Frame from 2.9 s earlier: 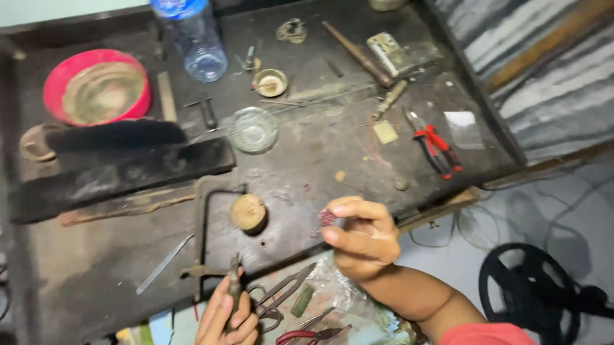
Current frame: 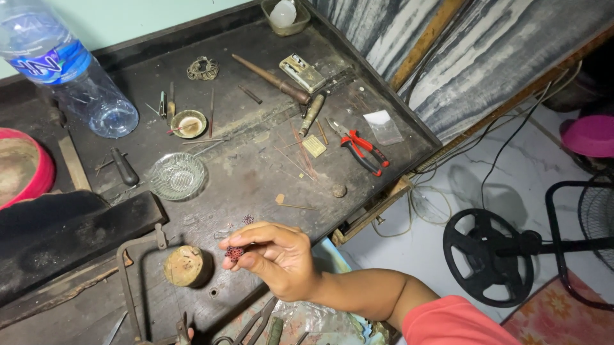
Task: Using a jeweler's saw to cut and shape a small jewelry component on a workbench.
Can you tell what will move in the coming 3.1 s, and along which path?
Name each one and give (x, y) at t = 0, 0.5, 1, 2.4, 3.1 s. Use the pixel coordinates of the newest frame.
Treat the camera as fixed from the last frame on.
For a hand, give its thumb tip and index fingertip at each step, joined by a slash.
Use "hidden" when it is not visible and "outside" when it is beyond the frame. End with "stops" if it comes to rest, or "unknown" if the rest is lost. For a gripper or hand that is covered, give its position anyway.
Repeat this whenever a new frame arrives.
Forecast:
right hand: (243, 258)/(235, 244) (246, 260)/(243, 243) (249, 259)/(250, 239) (249, 264)/(255, 244) (244, 266)/(253, 243)

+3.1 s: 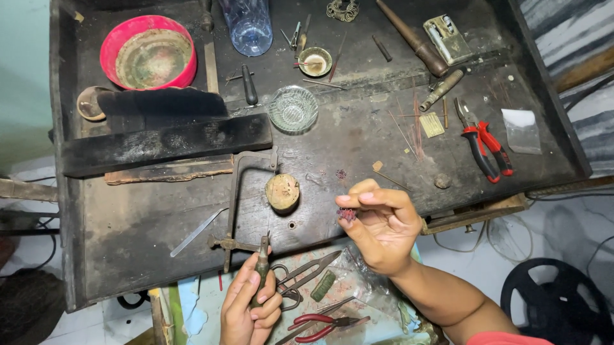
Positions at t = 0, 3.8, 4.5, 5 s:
small reddish filigree jewelry piece: (347, 214) (319, 185) (320, 176) (294, 166)
right hand: (346, 218)/(366, 200) (325, 190)/(324, 182) (325, 183)/(323, 170) (301, 170)/(297, 159)

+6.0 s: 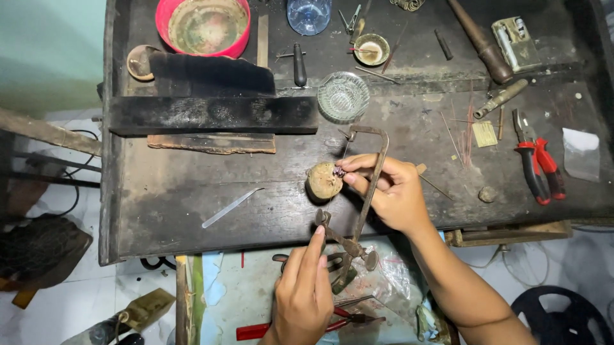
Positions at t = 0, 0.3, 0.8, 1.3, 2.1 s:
metal jeweler's saw: (367, 203) (371, 202) (377, 199) (382, 197) (384, 195)
left hand: (322, 260)/(321, 231) (321, 255)/(321, 227) (322, 251)/(326, 224) (326, 252)/(327, 226) (329, 247)/(331, 219)

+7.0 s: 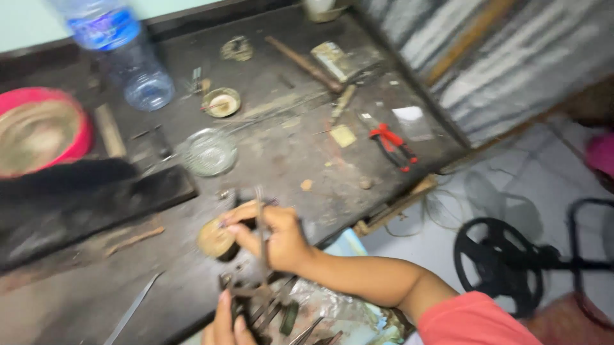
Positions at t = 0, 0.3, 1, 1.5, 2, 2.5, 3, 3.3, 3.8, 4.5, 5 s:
metal jeweler's saw: (263, 247) (262, 246) (262, 245) (263, 248) (264, 258) (266, 260) (264, 250) (264, 261) (266, 260) (265, 258) (259, 257)
left hand: (236, 320)/(226, 296) (230, 327)/(220, 299) (224, 329)/(227, 319) (225, 325)/(228, 315) (225, 339)/(221, 314) (225, 340)/(221, 310) (227, 326)/(226, 310) (224, 344)/(222, 316) (228, 338)/(224, 308) (230, 341)/(225, 312) (225, 334)/(220, 305)

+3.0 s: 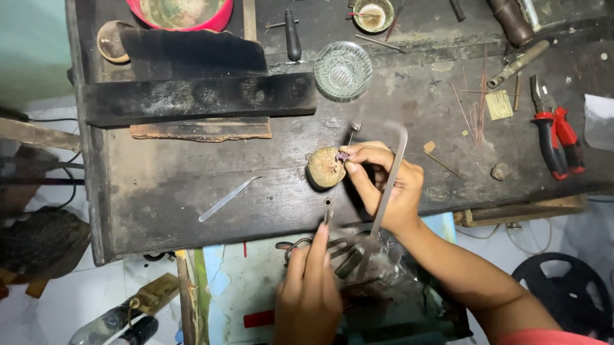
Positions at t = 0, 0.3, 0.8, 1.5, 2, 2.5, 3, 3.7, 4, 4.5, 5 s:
metal jeweler's saw: (385, 199) (380, 211) (381, 210) (379, 207) (377, 204) (370, 190) (324, 208) (292, 193) (291, 181) stops
left hand: (325, 256)/(325, 240) (317, 270)/(319, 243) (320, 265)/(323, 237) (320, 268)/(321, 240) (320, 262)/(321, 233) (318, 255)/(319, 223) (314, 269)/(314, 238) (312, 260)/(317, 234) (314, 255)/(317, 224) (312, 257)/(318, 228) (310, 259)/(313, 229)

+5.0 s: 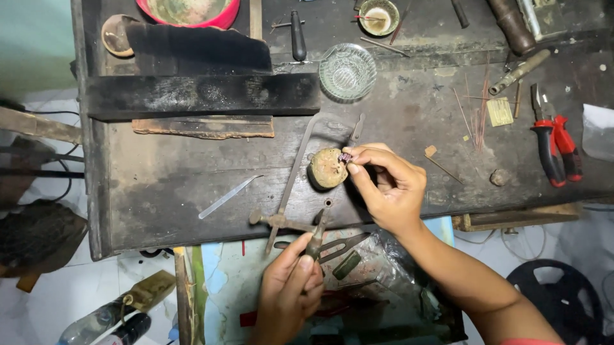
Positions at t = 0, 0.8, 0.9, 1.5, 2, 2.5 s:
metal jeweler's saw: (290, 184) (291, 181) (289, 188) (259, 190) (272, 185) (270, 184)
left hand: (309, 260)/(313, 230) (310, 261)/(315, 232) (309, 263)/(313, 233) (291, 261)/(305, 240) (299, 252)/(306, 227) (298, 252)/(303, 223)
right hand: (352, 162)/(354, 164) (353, 162)/(355, 163) (352, 163)/(355, 163) (353, 161)/(355, 162) (353, 162)/(360, 160) (352, 162)/(366, 159)

